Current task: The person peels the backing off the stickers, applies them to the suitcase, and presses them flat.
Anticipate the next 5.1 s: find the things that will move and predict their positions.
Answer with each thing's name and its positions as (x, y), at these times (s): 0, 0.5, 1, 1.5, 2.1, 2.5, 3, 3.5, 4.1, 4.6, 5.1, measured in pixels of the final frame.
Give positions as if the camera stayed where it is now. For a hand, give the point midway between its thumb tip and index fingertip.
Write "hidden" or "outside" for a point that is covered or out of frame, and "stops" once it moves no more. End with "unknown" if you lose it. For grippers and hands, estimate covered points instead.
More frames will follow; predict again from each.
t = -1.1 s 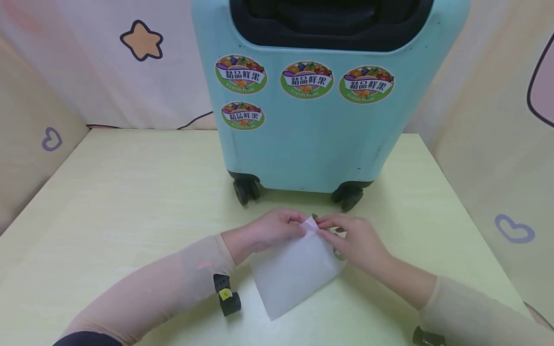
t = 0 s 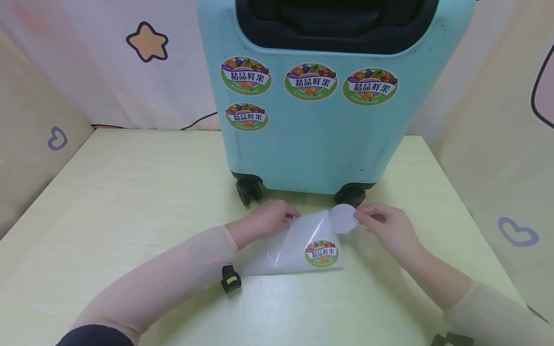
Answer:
oval fruit sticker: (344, 218) (329, 206) (322, 189) (316, 143) (299, 123) stops
left hand: (297, 217) (324, 204) (308, 185) (259, 142) (246, 109) (246, 108) (268, 95) (300, 80) (307, 80) (310, 70) unknown
right hand: (352, 212) (337, 206) (327, 186) (333, 150) (317, 129) (319, 129) (318, 131) (318, 132) (289, 153) (282, 156) (291, 155)

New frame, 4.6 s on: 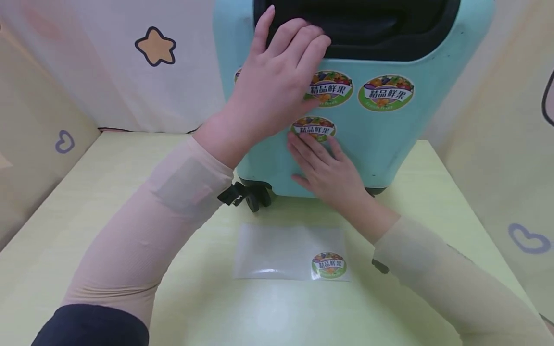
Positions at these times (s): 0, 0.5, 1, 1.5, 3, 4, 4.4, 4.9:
right hand: (293, 161) (302, 160) (309, 159) (316, 157) (313, 148) (311, 156) (320, 157) (323, 158)

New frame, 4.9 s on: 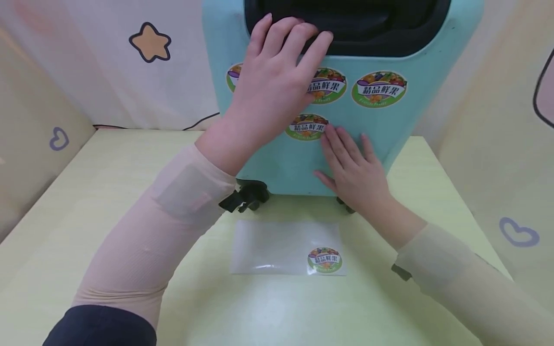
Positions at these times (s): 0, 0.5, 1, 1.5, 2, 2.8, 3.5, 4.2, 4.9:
glossy white backing sheet: (289, 248) (289, 248) (289, 248) (289, 248) (289, 248) (294, 244) (284, 235) stops
oval fruit sticker: (325, 259) (325, 259) (325, 259) (325, 259) (325, 259) (325, 262) (317, 244) (318, 248) (319, 241)
left hand: (324, 69) (324, 68) (322, 69) (312, 180) (300, 236) (296, 260) (311, 255) (308, 248) (309, 248)
right hand: (318, 155) (289, 150) (302, 152) (326, 204) (328, 251) (324, 258) (313, 243) (308, 248) (318, 236)

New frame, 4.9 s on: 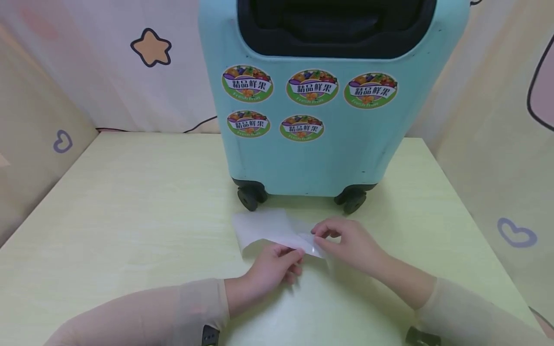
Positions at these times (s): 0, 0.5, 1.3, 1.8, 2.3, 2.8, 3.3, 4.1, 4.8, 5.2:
glossy white backing sheet: (283, 233) (293, 231) (306, 246) stops
oval fruit sticker: (314, 239) (333, 229) (329, 222) (323, 214) (331, 195) (344, 174) (356, 140) (354, 135) stops
left hand: (306, 248) (305, 257) (311, 225) (312, 215) (313, 199) (308, 179) (311, 150) (345, 86) (342, 94) unknown
right hand: (315, 236) (339, 217) (332, 214) (329, 211) (348, 196) (359, 178) (372, 146) (370, 142) stops

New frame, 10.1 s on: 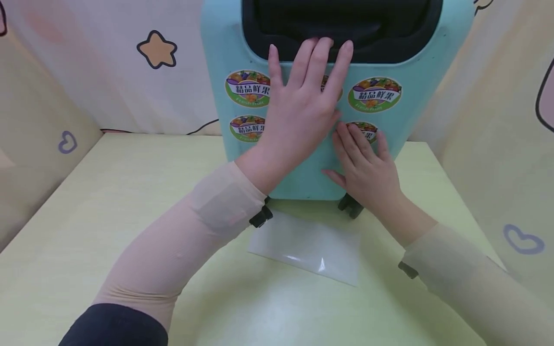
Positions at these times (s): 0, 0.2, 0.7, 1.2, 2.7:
left hand: (346, 84) (346, 84) (347, 83) (347, 82) (337, 106)
right hand: (329, 153) (328, 152) (334, 150) (349, 147) (362, 154)

